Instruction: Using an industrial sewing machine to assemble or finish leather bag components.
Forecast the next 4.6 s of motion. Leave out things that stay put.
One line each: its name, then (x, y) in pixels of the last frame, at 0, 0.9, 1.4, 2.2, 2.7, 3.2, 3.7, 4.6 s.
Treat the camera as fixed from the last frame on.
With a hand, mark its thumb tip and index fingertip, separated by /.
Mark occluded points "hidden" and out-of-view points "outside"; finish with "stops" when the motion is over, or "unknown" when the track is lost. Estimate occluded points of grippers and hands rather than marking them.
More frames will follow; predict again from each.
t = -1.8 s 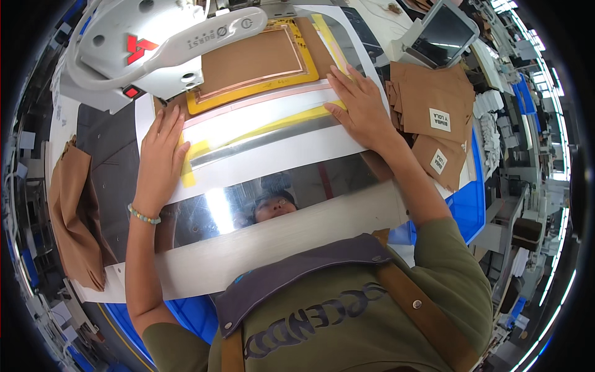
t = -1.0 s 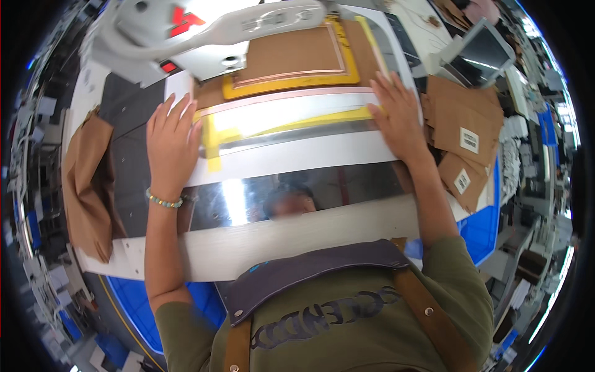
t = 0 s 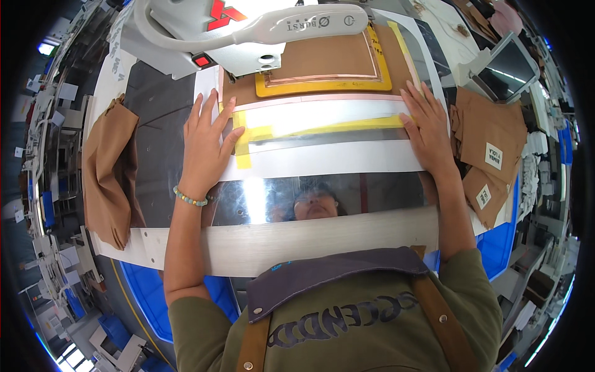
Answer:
brown pocket piece with logo label: (490, 136) (481, 134) (352, 49) (318, 61) (298, 54) (316, 59) (322, 52) (322, 57)
left hand: (239, 130)/(233, 101) (219, 129)/(217, 102) (222, 102)/(224, 85) (257, 76)/(267, 62) (231, 65)/(236, 52) (246, 67)/(251, 55) (257, 64)/(264, 54) (255, 62)/(267, 46)
right hand: (403, 116)/(404, 92) (489, 146)/(493, 138) (370, 46)/(363, 40) (334, 75)/(329, 64) (462, 194)/(490, 168) (464, 154)/(486, 129) (298, 76)/(278, 78) (290, 85)/(269, 88)

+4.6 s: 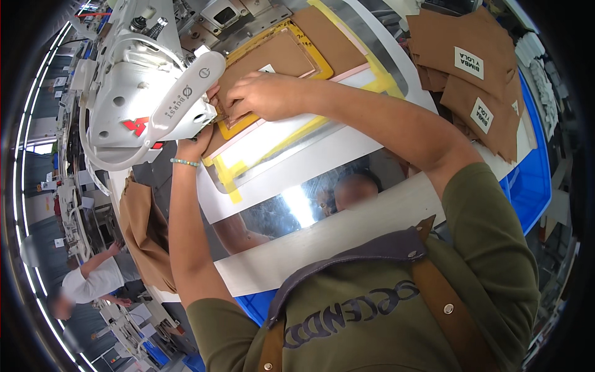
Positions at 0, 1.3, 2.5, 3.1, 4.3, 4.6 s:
long brown fabric panel: (274, 78) (271, 91) (276, 117) (272, 120) (237, 148) (226, 156)
brown pocket piece with logo label: (265, 71) (265, 86) (281, 114) (279, 117) (238, 140) (228, 148)
left hand: (215, 104)/(216, 86) (203, 122)/(201, 112) (256, 149)/(258, 122) (261, 148)/(257, 122) (259, 142)/(256, 120) (251, 143)/(247, 122)
right hand: (248, 112)/(233, 123) (247, 96)/(234, 99) (338, 89)/(316, 79) (330, 88)/(314, 81) (285, 107)/(274, 102) (272, 116)/(260, 111)

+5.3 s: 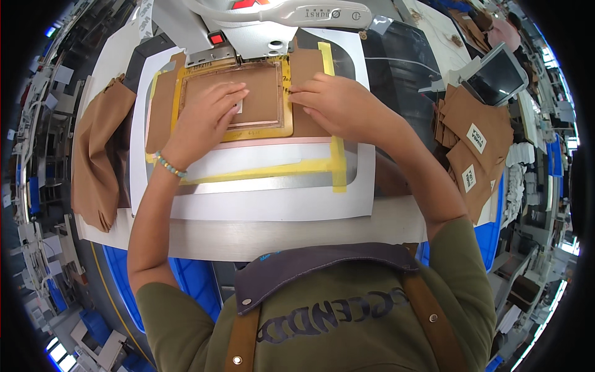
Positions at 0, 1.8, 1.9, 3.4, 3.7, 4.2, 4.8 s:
long brown fabric panel: (234, 102) (237, 67) (238, 66) (282, 59) (314, 61) (316, 57) (94, 225)
brown pocket piece with logo label: (232, 97) (234, 66) (235, 65) (281, 53) (315, 55) (318, 51) (90, 222)
left hand: (235, 110)/(246, 92) (253, 92)/(262, 73) (253, 90)/(261, 72) (202, 60)/(193, 57) (228, 59)/(220, 58) (239, 52)/(240, 54) (83, 261)/(67, 253)
right hand: (309, 111)/(297, 101) (358, 93)/(348, 83) (358, 93)/(348, 83) (324, 131)/(314, 119) (314, 113)/(314, 104) (329, 99)/(335, 100) (338, 91)/(337, 87)

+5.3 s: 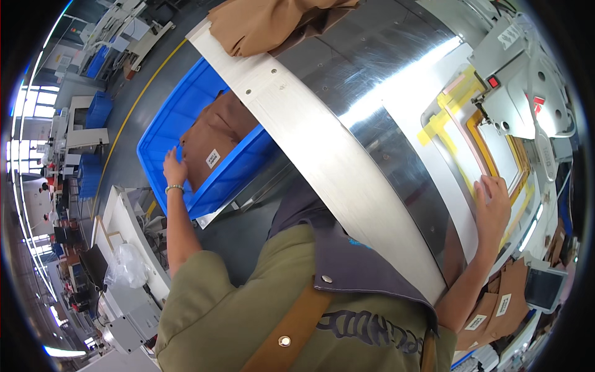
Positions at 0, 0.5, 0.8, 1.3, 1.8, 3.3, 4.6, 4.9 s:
long brown fabric panel: (210, 149) (227, 138) stops
small white tag: hidden hidden hidden (498, 177) (473, 174) hidden hidden hidden
stack of brown fabric panels: (274, 20) (274, 20) (274, 20) (274, 20) (274, 20) (274, 20) (274, 20) (284, 7)
left hand: (179, 159)/(175, 146) (223, 67)/(222, 65) (376, 177)/(427, 138) (492, 250)/(495, 262) (475, 168)/(471, 168) (446, 136)/(458, 116) (419, 58)/(430, 42) (327, 5)/outside
right hand: (483, 185)/(486, 179) (480, 189)/(482, 185) (480, 180)/(481, 181) (501, 179)/(498, 180) (479, 184)/(479, 178) (507, 181)/(506, 180) (498, 221)/(490, 195) (475, 338)/(484, 296)

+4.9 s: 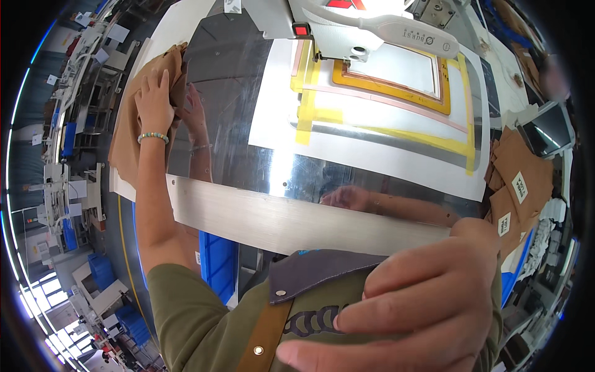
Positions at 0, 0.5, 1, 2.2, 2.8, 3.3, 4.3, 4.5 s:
stack of brown fabric panels: (145, 116) (146, 111) (159, 120) (141, 128) stops
long brown fabric panel: hidden hidden (220, 99) (198, 205) (178, 216) (216, 237) (232, 72) (227, 83)
left hand: (162, 94)/(162, 68) (164, 81)/(165, 75) (195, 90)/(196, 78) (166, 177)/(159, 139) (159, 185)/(161, 208) (158, 245)/(158, 223) (173, 126)/(172, 119) (169, 130)/(169, 126)
right hand: outside/(302, 365) (356, 171)/(338, 151) (287, 127)/(284, 126) (228, 199)/(195, 172) (196, 182)/(173, 174) (278, 182)/(279, 182) (310, 98)/(306, 93) (308, 99)/(303, 96)

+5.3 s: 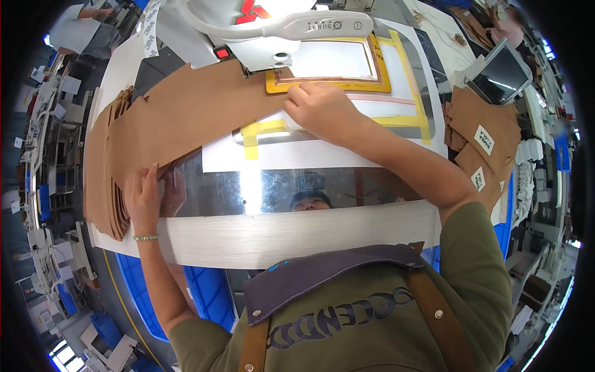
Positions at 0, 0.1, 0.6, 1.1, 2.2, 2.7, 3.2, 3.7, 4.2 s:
long brown fabric panel: (193, 113) (206, 113) (322, 63) (324, 63) (323, 73) (329, 68) stops
brown pocket piece with logo label: (484, 128) (484, 128) (484, 128) (484, 128) (484, 128) (484, 128) (484, 128) (484, 128) (489, 109)
left hand: (151, 178)/(153, 166) (165, 179)/(169, 167) (231, 110)/(240, 94) (233, 108)/(242, 91) (248, 124)/(249, 100) (242, 122)/(243, 99) (241, 123)/(242, 98) (236, 122)/(240, 98) (230, 114)/(233, 89)
right hand: (300, 110)/(300, 109) (313, 110)/(313, 109) (404, 102)/(403, 102) (403, 98)/(403, 99) (399, 120)/(402, 94) (398, 119)/(401, 94) (392, 120)/(396, 96) (407, 117)/(412, 94) (496, 111)/(497, 110)

